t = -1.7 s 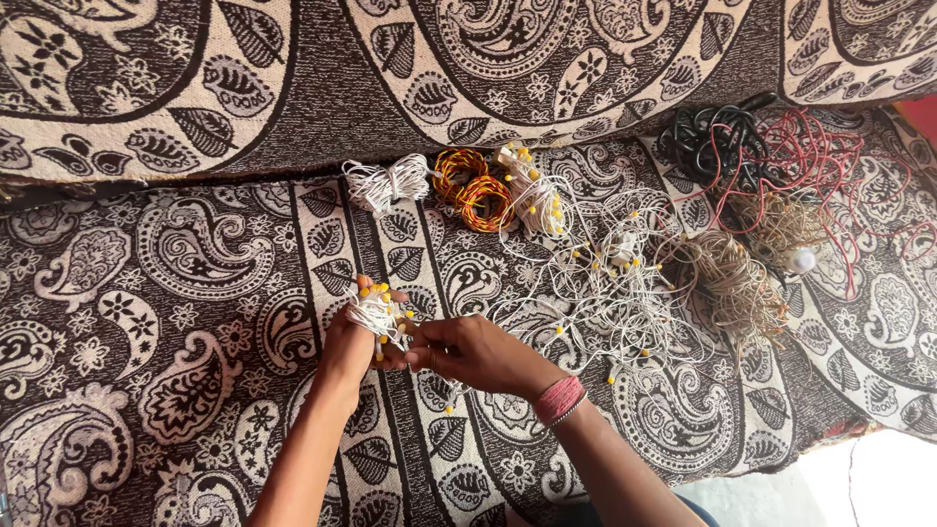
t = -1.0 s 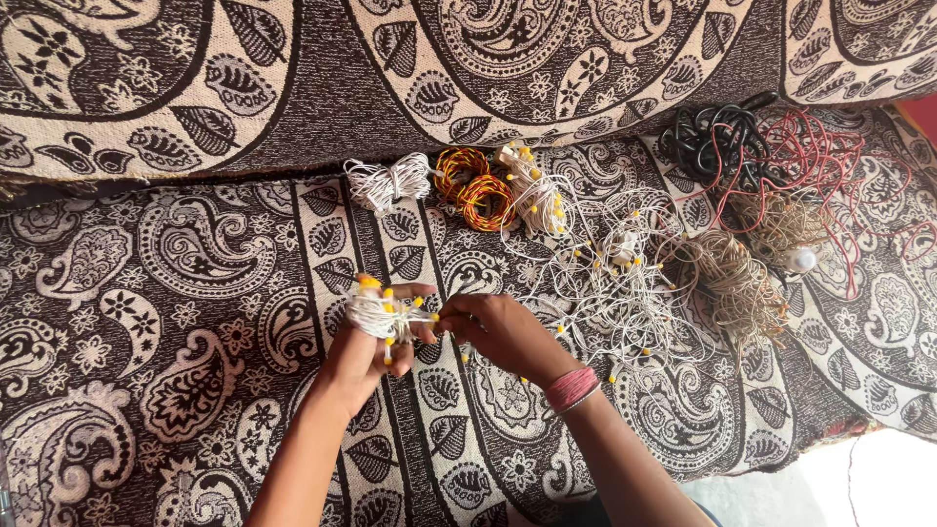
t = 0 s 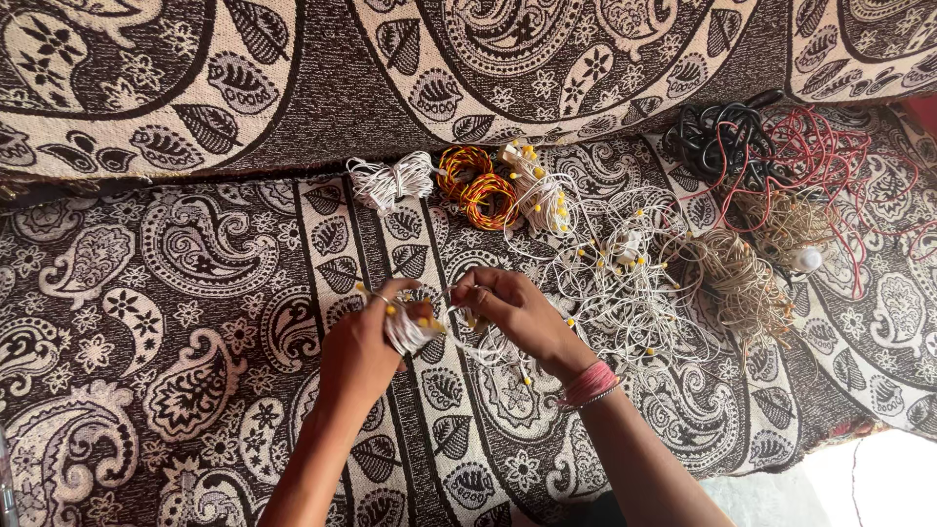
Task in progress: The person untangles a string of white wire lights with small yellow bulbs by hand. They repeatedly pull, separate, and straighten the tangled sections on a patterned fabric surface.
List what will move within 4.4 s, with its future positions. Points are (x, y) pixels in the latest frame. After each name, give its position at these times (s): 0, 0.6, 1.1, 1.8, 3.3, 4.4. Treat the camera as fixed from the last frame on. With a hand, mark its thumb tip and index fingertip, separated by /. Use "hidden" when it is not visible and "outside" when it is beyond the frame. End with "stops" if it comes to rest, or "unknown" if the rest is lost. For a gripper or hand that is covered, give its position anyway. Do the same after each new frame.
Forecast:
white string lights with yellow bulbs: (411, 326) (404, 324) (405, 328) (392, 319) (389, 318) (310, 297)
left hand: (398, 329)/(405, 283) (379, 327)/(382, 303) (387, 323)/(387, 311) (369, 318)/(375, 305) (363, 329)/(365, 303) (290, 261)/(335, 282)
right hand: (464, 296)/(453, 306) (433, 349)/(422, 355) (436, 317)/(444, 340) (409, 359)/(415, 370) (410, 371)/(412, 373) (580, 238)/(572, 239)

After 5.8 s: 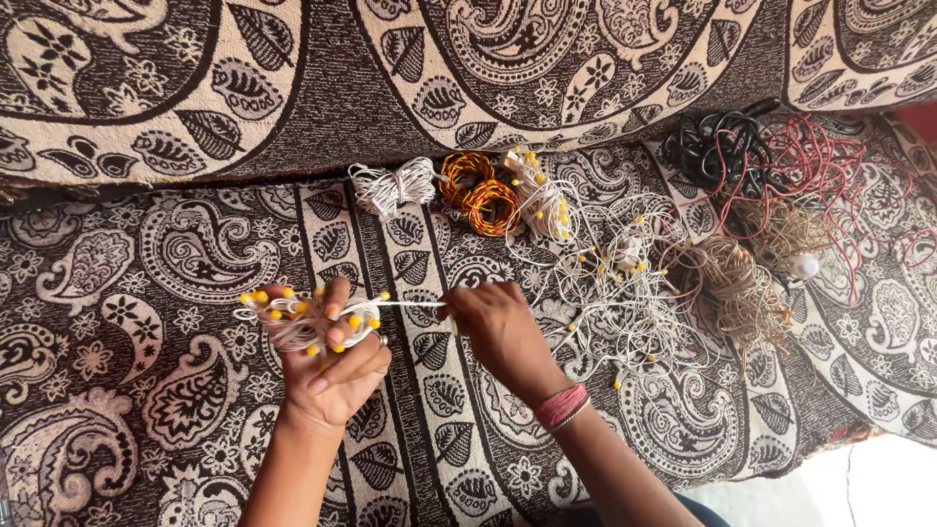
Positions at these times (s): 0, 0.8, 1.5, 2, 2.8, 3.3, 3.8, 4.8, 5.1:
white string lights with yellow bulbs: (310, 321) (297, 312) (204, 314) (263, 316) (378, 334) (303, 302) (320, 306) (377, 327) (384, 316)
left hand: (273, 284)/(322, 323) (272, 283)/(312, 303) (189, 277)/(208, 286) (260, 285)/(273, 294) (364, 288)/(435, 286) (273, 266)/(326, 242) (282, 268)/(337, 279) (381, 315)/(386, 277) (387, 312)/(379, 306)
right hand: (450, 311)/(447, 310) (439, 312)/(440, 265) (398, 349)/(390, 339) (391, 342)/(417, 279) (423, 327)/(418, 284) (388, 350)/(386, 338) (375, 373)/(393, 369) (471, 267)/(440, 287) (395, 346)/(392, 350)

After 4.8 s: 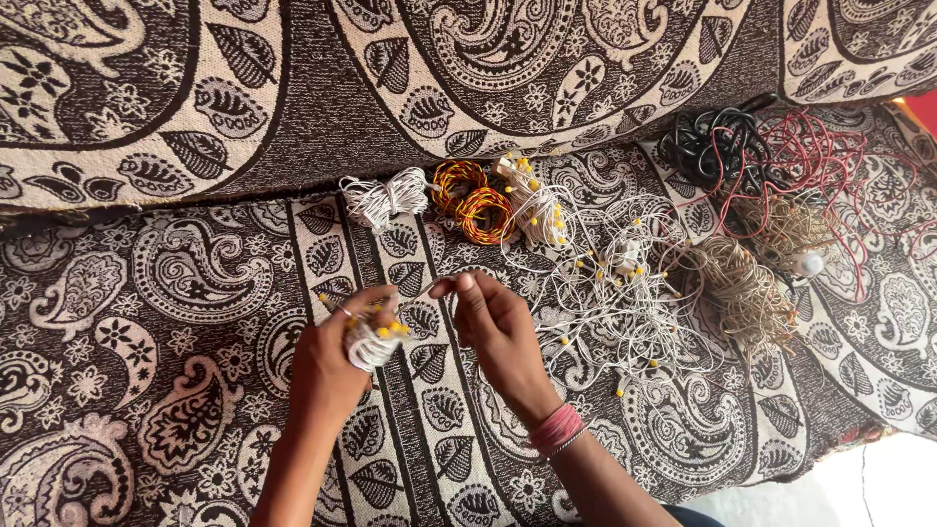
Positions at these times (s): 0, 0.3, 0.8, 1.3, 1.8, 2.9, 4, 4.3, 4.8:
white string lights with yellow bulbs: (373, 341) (381, 330) (372, 331) (352, 322) (366, 331) (342, 327) (350, 333) (359, 340) (326, 321)
left hand: (379, 328)/(383, 291) (385, 325)/(377, 319) (374, 321)/(381, 323) (338, 287)/(398, 305) (368, 304)/(406, 308) (322, 294)/(383, 305) (334, 287)/(408, 308) (332, 287)/(418, 298) (291, 286)/(339, 253)
right hand: (464, 279)/(434, 300) (389, 360)/(388, 365) (383, 372)/(390, 377) (430, 329)/(434, 327) (460, 296)/(453, 306) (386, 375)/(389, 383) (431, 323)/(437, 319) (434, 324)/(439, 324) (391, 372)/(403, 368)

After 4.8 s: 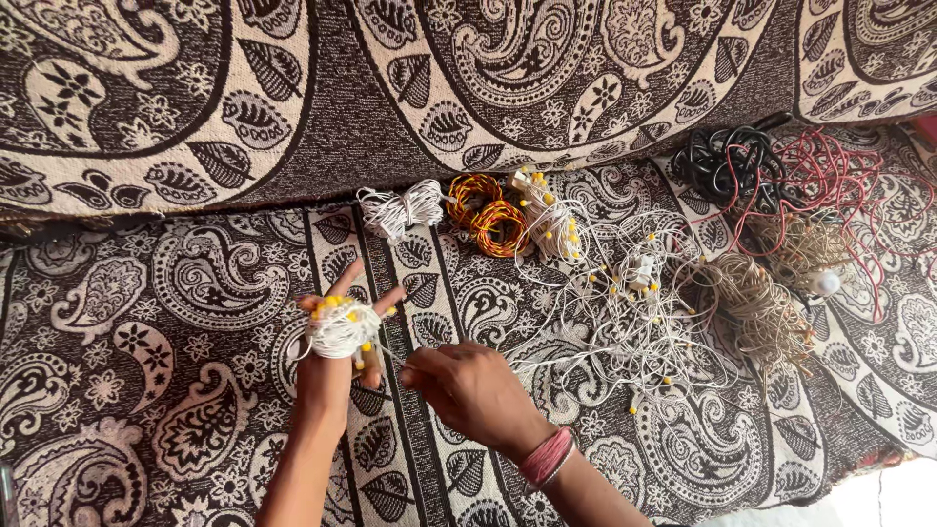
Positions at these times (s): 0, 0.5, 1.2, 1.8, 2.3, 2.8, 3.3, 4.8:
white string lights with yellow bulbs: (343, 328) (333, 324) (417, 354) (391, 344) (344, 328) (389, 350) (244, 328) (310, 366)
left hand: (310, 293)/(357, 261) (315, 295)/(366, 277) (398, 350)/(404, 307) (389, 335)/(381, 327) (323, 295)/(390, 313) (371, 305)/(441, 330) (226, 296)/(258, 314) (290, 330)/(345, 325)
right hand: (406, 381)/(417, 376) (490, 292)/(462, 298) (452, 317)/(427, 308) (410, 393)/(413, 392) (423, 365)/(428, 358) (452, 331)/(452, 324) (423, 355)/(431, 360) (416, 434)/(445, 322)

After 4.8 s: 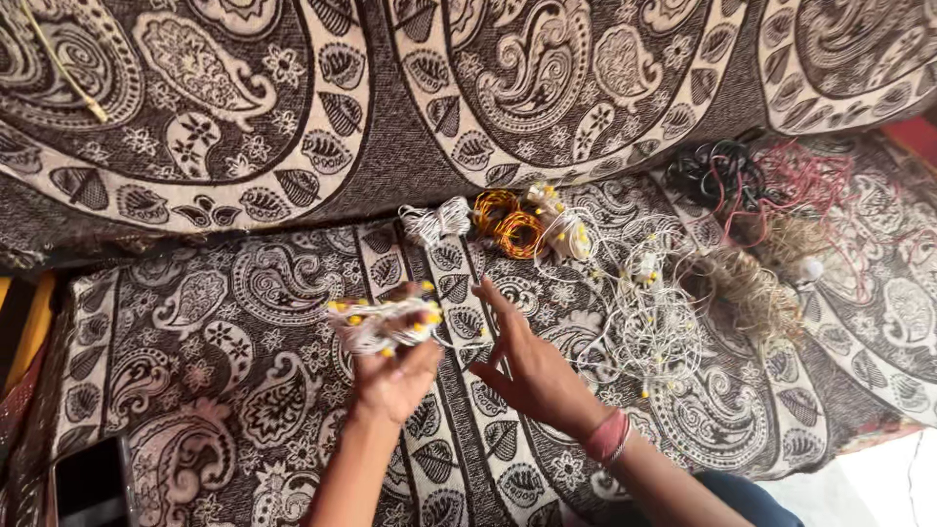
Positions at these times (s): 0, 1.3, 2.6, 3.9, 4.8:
white string lights with yellow bulbs: (385, 324) (355, 333) (364, 323) (455, 330) (443, 326)
left hand: (369, 299)/(410, 290) (347, 304)/(365, 312) (355, 301)/(379, 303) (462, 309)/(481, 314) (438, 305)/(452, 319)
right hand: (468, 371)/(486, 278) (463, 362)/(463, 349) (472, 330)/(476, 287) (510, 294)/(489, 305) (481, 345)/(473, 342)

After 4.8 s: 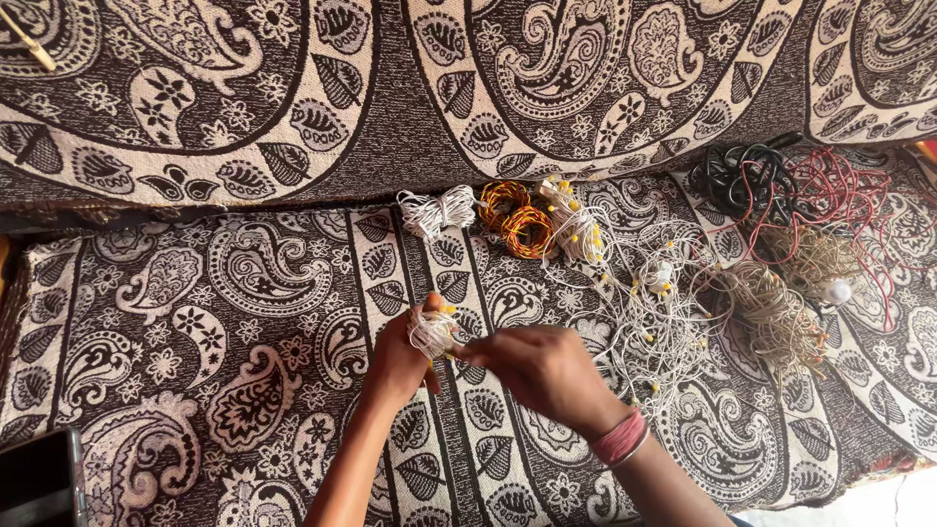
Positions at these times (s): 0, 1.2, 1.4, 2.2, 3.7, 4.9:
white string lights with yellow bulbs: (432, 329) (435, 332) (431, 331) (415, 326) (454, 349) (395, 320)
left hand: (428, 303)/(443, 317) (427, 295)/(468, 323) (425, 294)/(464, 326) (404, 302)/(432, 310) (465, 325)/(454, 325) (384, 289)/(428, 317)
right hand: (474, 360)/(465, 355) (495, 331)/(478, 328) (477, 352)/(459, 347) (446, 379)/(438, 373) (552, 298)/(539, 303) (486, 393)/(456, 391)

